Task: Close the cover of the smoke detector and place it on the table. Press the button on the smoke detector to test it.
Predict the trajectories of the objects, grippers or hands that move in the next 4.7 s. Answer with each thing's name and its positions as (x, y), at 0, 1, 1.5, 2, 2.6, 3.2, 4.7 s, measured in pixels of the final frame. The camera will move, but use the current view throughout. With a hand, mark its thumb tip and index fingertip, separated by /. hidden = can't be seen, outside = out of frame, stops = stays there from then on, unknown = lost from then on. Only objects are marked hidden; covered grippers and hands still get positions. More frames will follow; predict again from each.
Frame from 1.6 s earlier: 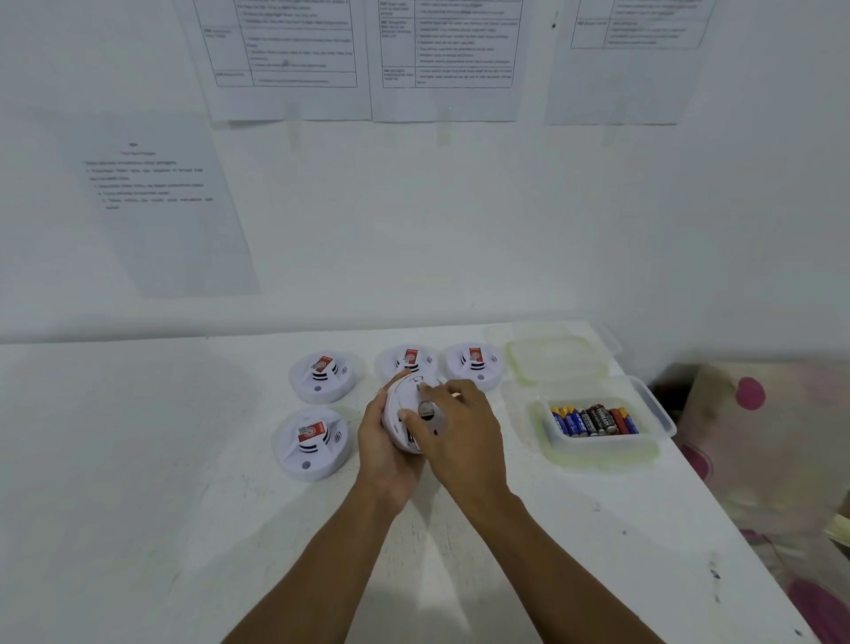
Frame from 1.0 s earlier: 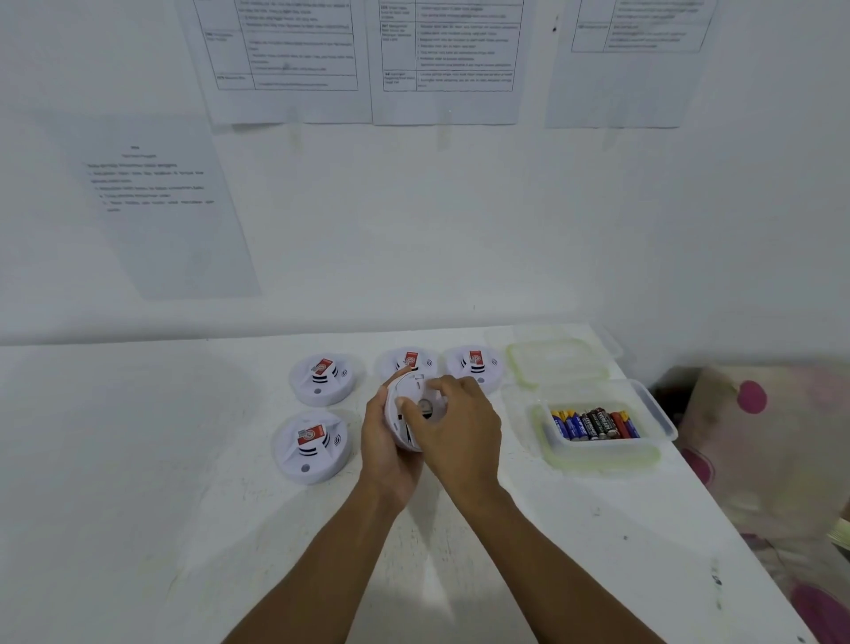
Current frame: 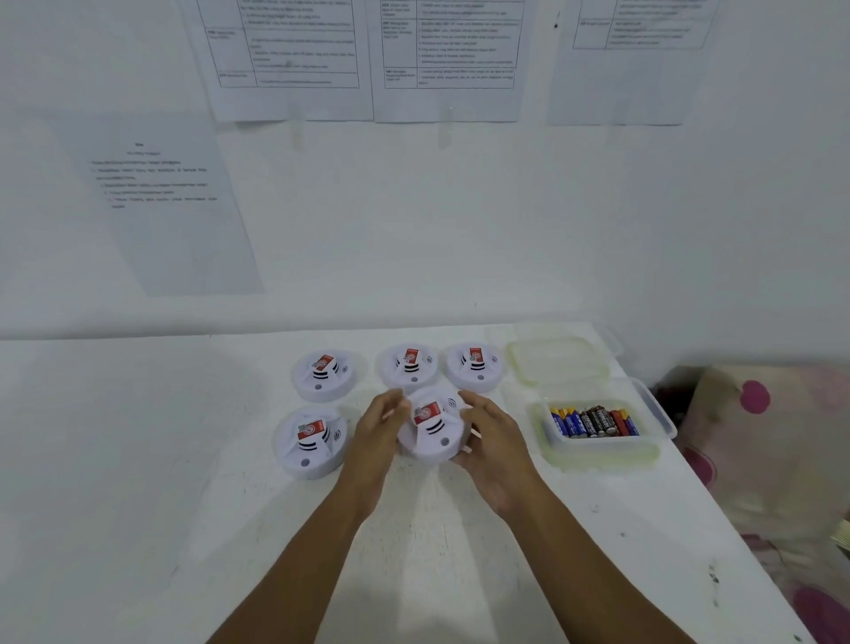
white round smoke detector: (433, 424) (461, 440) (461, 442) stops
left hand: (404, 398)/(412, 392) (431, 436)/(432, 416) (430, 439)/(430, 418) (431, 438)/(430, 418) (431, 442)/(431, 420) stops
right hand: (459, 413)/(453, 396) (463, 467)/(475, 413) (466, 468)/(475, 413) (465, 469)/(476, 413) (485, 433)/(479, 417) stops

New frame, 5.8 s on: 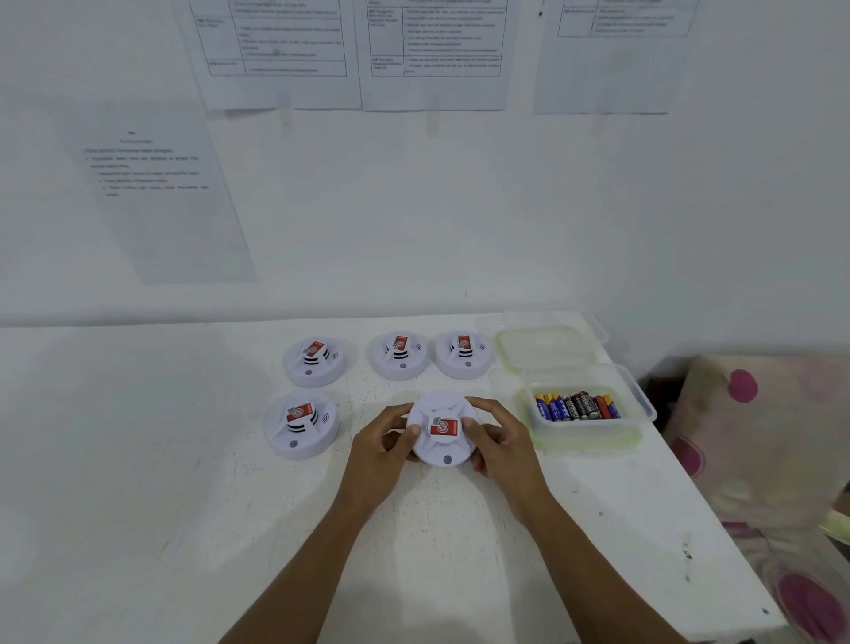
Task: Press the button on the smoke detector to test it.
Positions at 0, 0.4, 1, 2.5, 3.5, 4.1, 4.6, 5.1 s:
white round smoke detector: (301, 424) (301, 424) (301, 424) (323, 408) (324, 411) (327, 416) stops
left hand: (416, 422)/(419, 404) (421, 419)/(424, 405) (424, 406)/(420, 417) (297, 408)/(302, 393) (298, 412)/(301, 396) stops
right hand: (464, 418)/(461, 402) (465, 416)/(464, 399) (475, 405)/(475, 390) (320, 434)/(341, 384) (320, 432)/(341, 386) (347, 408)/(352, 387) stops

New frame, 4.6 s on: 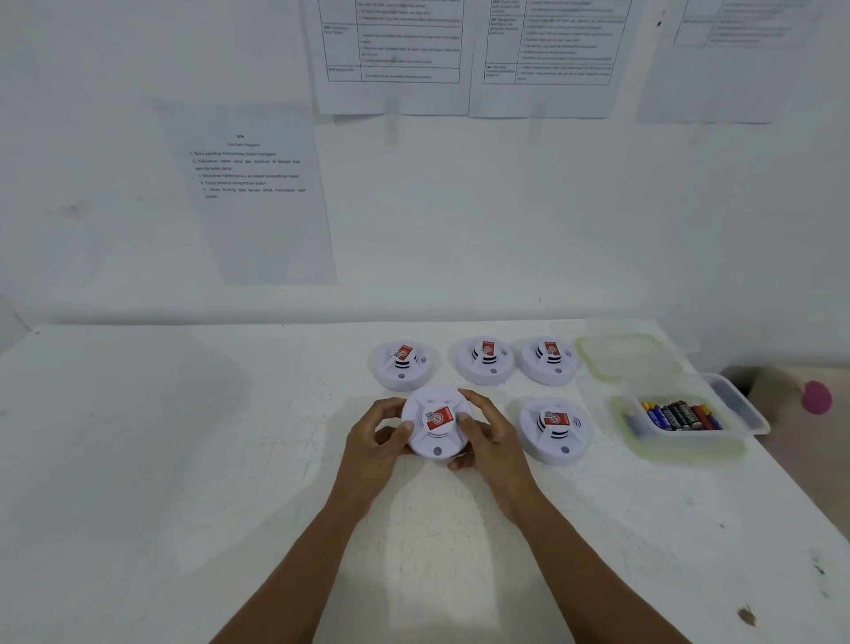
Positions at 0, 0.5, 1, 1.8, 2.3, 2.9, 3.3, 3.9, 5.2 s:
white round smoke detector: (437, 422) (437, 423) (438, 424) (437, 424) (436, 426) (434, 427) (432, 444) stops
white round smoke detector: (402, 363) (402, 363) (402, 363) (402, 363) (402, 363) (402, 363) (402, 363) (402, 363) (417, 332)
left hand: (410, 420)/(409, 406) (411, 421)/(408, 406) (411, 421)/(408, 406) (412, 421)/(409, 405) (410, 424)/(408, 406) (408, 424)/(409, 409) (409, 432)/(399, 430) (376, 358)/(371, 380) (399, 333)/(392, 315)
right hand: (460, 413)/(458, 394) (460, 414)/(458, 394) (461, 415)/(458, 395) (462, 416)/(458, 396) (461, 419)/(459, 398) (458, 421)/(457, 398) (456, 428)/(450, 420) (423, 365)/(430, 377) (418, 352)/(431, 305)

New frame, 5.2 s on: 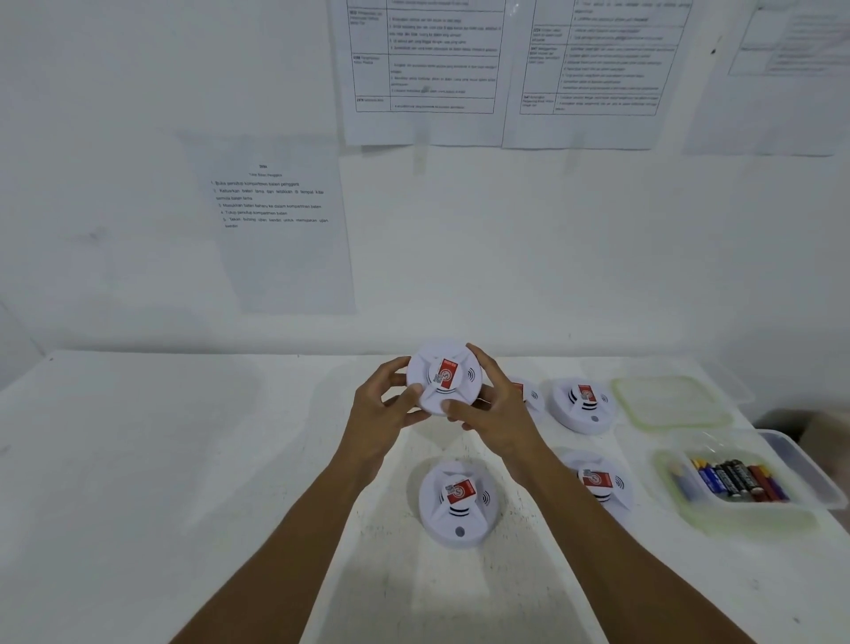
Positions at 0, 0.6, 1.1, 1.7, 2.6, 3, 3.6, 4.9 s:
white round smoke detector: (444, 377) (445, 378) (443, 379) (446, 378) (444, 381) (444, 380) (443, 378) (423, 409)
left hand: (425, 380)/(417, 359) (426, 381)/(418, 360) (423, 384)/(416, 363) (424, 381)/(419, 361) (424, 384)/(416, 363) (423, 383)/(417, 363) (421, 379)/(414, 359) (394, 400)/(395, 400)
right hand: (446, 401)/(461, 352) (443, 403)/(458, 352) (466, 367)/(462, 350) (468, 367)/(467, 349) (467, 369)/(465, 351) (467, 369)/(466, 350) (464, 365)/(462, 347) (452, 406)/(448, 402)

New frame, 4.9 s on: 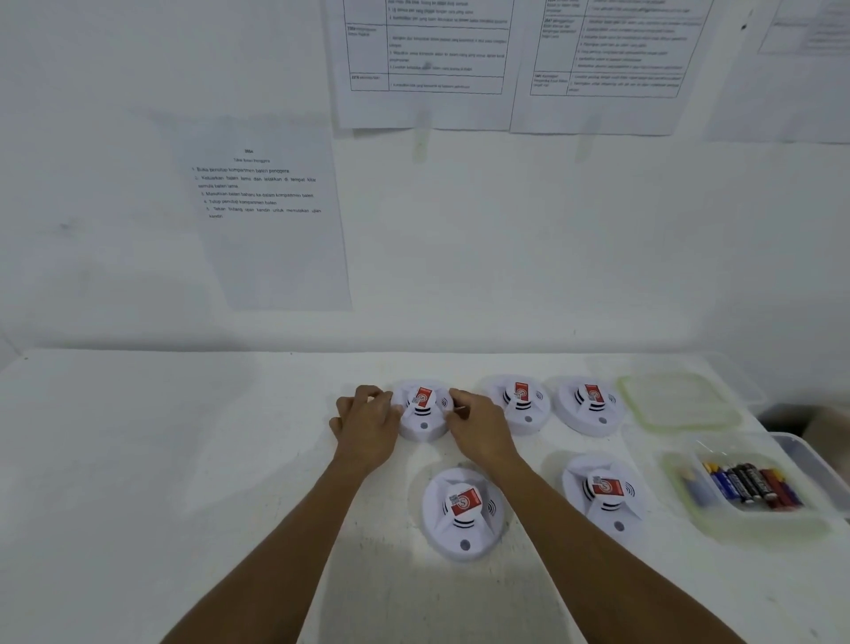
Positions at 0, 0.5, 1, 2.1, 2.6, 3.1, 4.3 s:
white round smoke detector: (422, 409) (405, 406) stops
white round smoke detector: (518, 404) (518, 404) (577, 379) (633, 405) (630, 411) (629, 418) (596, 408)
left hand: (393, 403)/(394, 401) (481, 408)/(465, 366) (520, 408)/(510, 362) (540, 395)/(519, 361) (539, 399)/(520, 364) (546, 404)/(530, 367) (535, 395)/(525, 367)
right hand: (454, 409)/(450, 404) (541, 386)/(535, 367) (535, 402)/(547, 366) (561, 415)/(585, 363) (570, 408)/(585, 368) (592, 382)/(591, 367) (589, 384)/(576, 375)

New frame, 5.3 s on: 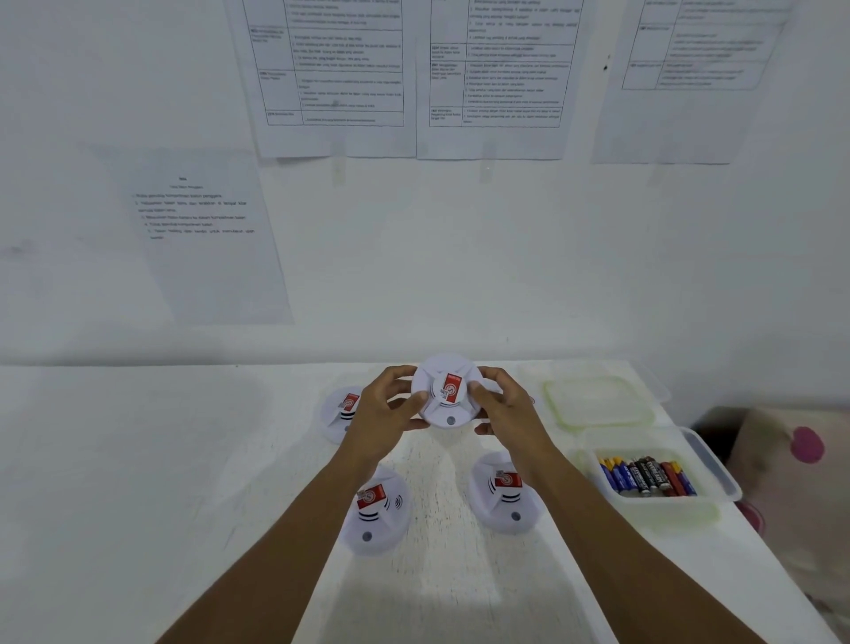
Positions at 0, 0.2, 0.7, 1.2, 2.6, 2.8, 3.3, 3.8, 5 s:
white round smoke detector: (448, 390) (447, 391) (438, 394) (440, 405) (430, 406) (430, 406) hidden hidden hidden
white round smoke detector: (530, 397) (530, 397) (530, 397) (530, 397) (565, 385) (573, 378) (611, 384) (628, 470) (644, 540)
left hand: (427, 388)/(421, 369) (427, 389)/(420, 370) (418, 391)/(413, 375) (412, 406)/(419, 408) (520, 427)/(499, 393) (512, 425)/(496, 382) (503, 417)/(474, 348) (478, 410)/(471, 367) (483, 423)/(476, 383)
right hand: (473, 380)/(469, 372) (470, 380)/(467, 373) (465, 392)/(461, 375) (462, 404)/(460, 411) (545, 409)/(523, 382) (541, 392)/(523, 372) (502, 404)/(512, 361) (498, 428)/(512, 371) (527, 403)/(523, 387)

